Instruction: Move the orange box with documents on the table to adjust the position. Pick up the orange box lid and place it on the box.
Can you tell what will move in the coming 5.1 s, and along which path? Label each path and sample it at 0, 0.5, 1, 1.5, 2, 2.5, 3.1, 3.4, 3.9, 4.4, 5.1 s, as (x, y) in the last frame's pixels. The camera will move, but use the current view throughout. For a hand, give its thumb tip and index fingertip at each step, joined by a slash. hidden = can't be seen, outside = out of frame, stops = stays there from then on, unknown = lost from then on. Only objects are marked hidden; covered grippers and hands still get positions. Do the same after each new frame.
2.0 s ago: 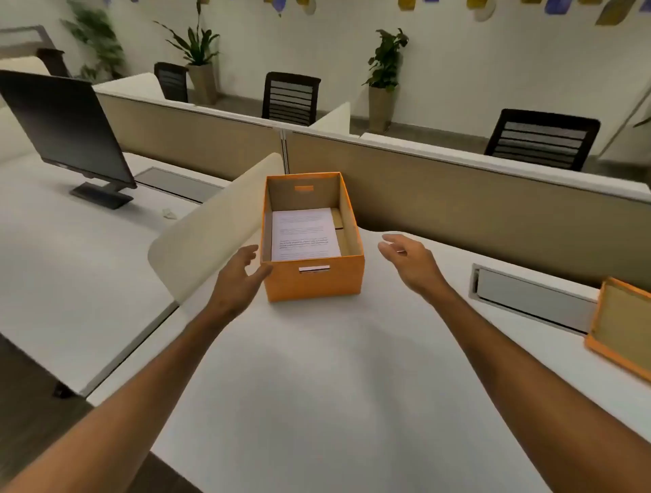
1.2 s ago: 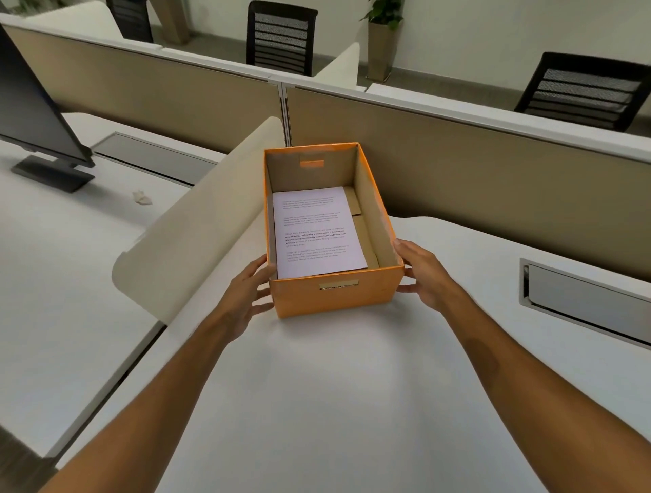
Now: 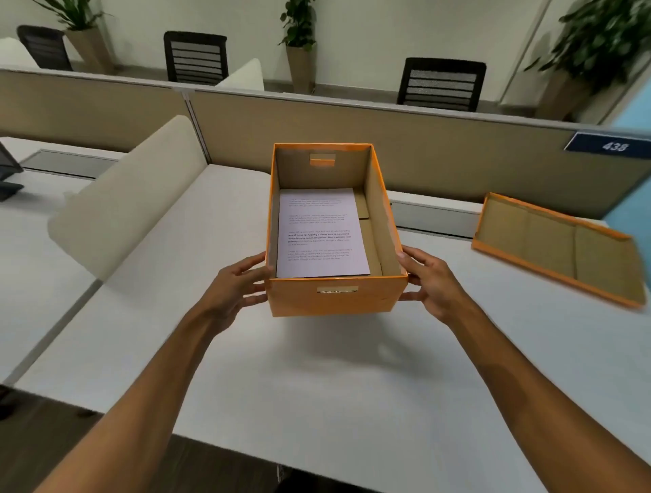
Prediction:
orange box with documents: (331, 232) (385, 298) (401, 359) (394, 364) (383, 352) stops
left hand: (273, 265)/(271, 254) (309, 327)/(316, 317) (314, 397)/(325, 377) (311, 410)/(318, 389) (328, 404)/(314, 369) (488, 443)/(480, 392) (637, 386)/(619, 349) (633, 364)/(615, 333) (569, 287)/(544, 263) (516, 255)/(483, 231) (515, 238)/(494, 221)
right hand: (400, 252)/(395, 244) (468, 356)/(466, 337) (490, 450)/(486, 424) (485, 452)/(481, 426) (506, 460)/(498, 439) (620, 487)/(606, 462) outside outside outside (635, 300)/outside (650, 299)/outside

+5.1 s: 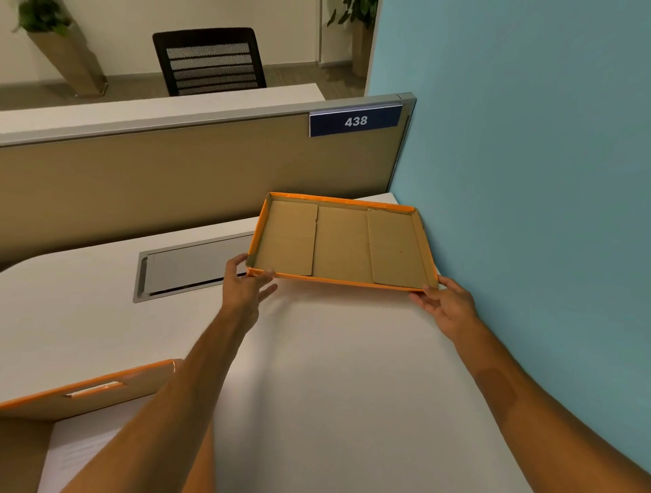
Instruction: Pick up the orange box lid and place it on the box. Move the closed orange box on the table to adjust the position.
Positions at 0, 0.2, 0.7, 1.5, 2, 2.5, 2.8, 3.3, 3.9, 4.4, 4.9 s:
orange box lid: (343, 242) (339, 235) (336, 266) (256, 348) (110, 379) outside outside outside outside outside outside
left hand: (273, 275)/(250, 255) (269, 267)/(250, 257) (311, 329)/(284, 297) outside outside outside outside outside outside outside outside
right hand: (421, 292)/(426, 280) (427, 301)/(431, 286) (442, 358)/(442, 339) outside outside outside outside outside outside outside outside

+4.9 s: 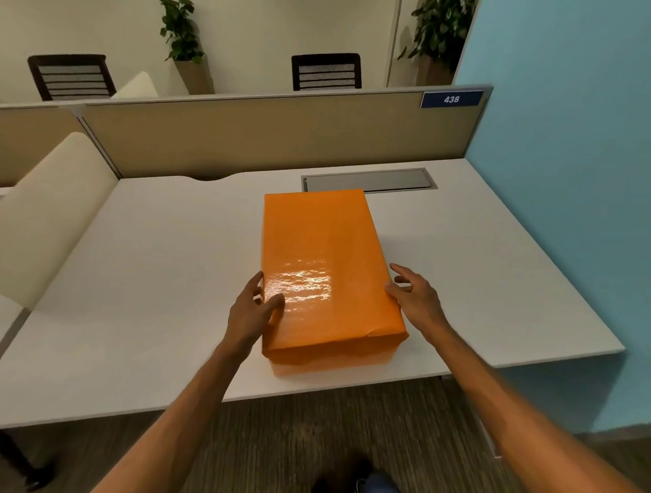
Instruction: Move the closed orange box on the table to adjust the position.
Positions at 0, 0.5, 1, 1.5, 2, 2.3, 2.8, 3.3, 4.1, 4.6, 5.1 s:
orange box with documents: (332, 358) (332, 358) (332, 358) (332, 358) (332, 358) (332, 358) (334, 358) (328, 335) (187, 276) (123, 244) (116, 236)
orange box lid: (325, 267) (326, 266) (326, 272) (326, 272) (327, 270) (326, 270) (326, 268) (315, 249) (181, 202) (124, 183) (120, 179)
left hand: (284, 290)/(262, 270) (280, 232)/(258, 226) (272, 199)/(273, 211) (274, 204)/(275, 214) (276, 220)/(266, 219) (275, 248)/(272, 245) (282, 277)/(266, 267) (267, 263)/(255, 254) (129, 214)/(124, 211) (77, 189)/(77, 190) (73, 183)/(75, 183)
right hand: (388, 278)/(394, 263) (368, 229)/(373, 220) (360, 192)/(362, 194) (360, 196)/(363, 197) (366, 209)/(369, 209) (372, 232)/(375, 231) (379, 265)/(384, 258) (363, 251)/(369, 240) (224, 205)/(240, 199) (160, 184)/(178, 182) (154, 178)/(174, 176)

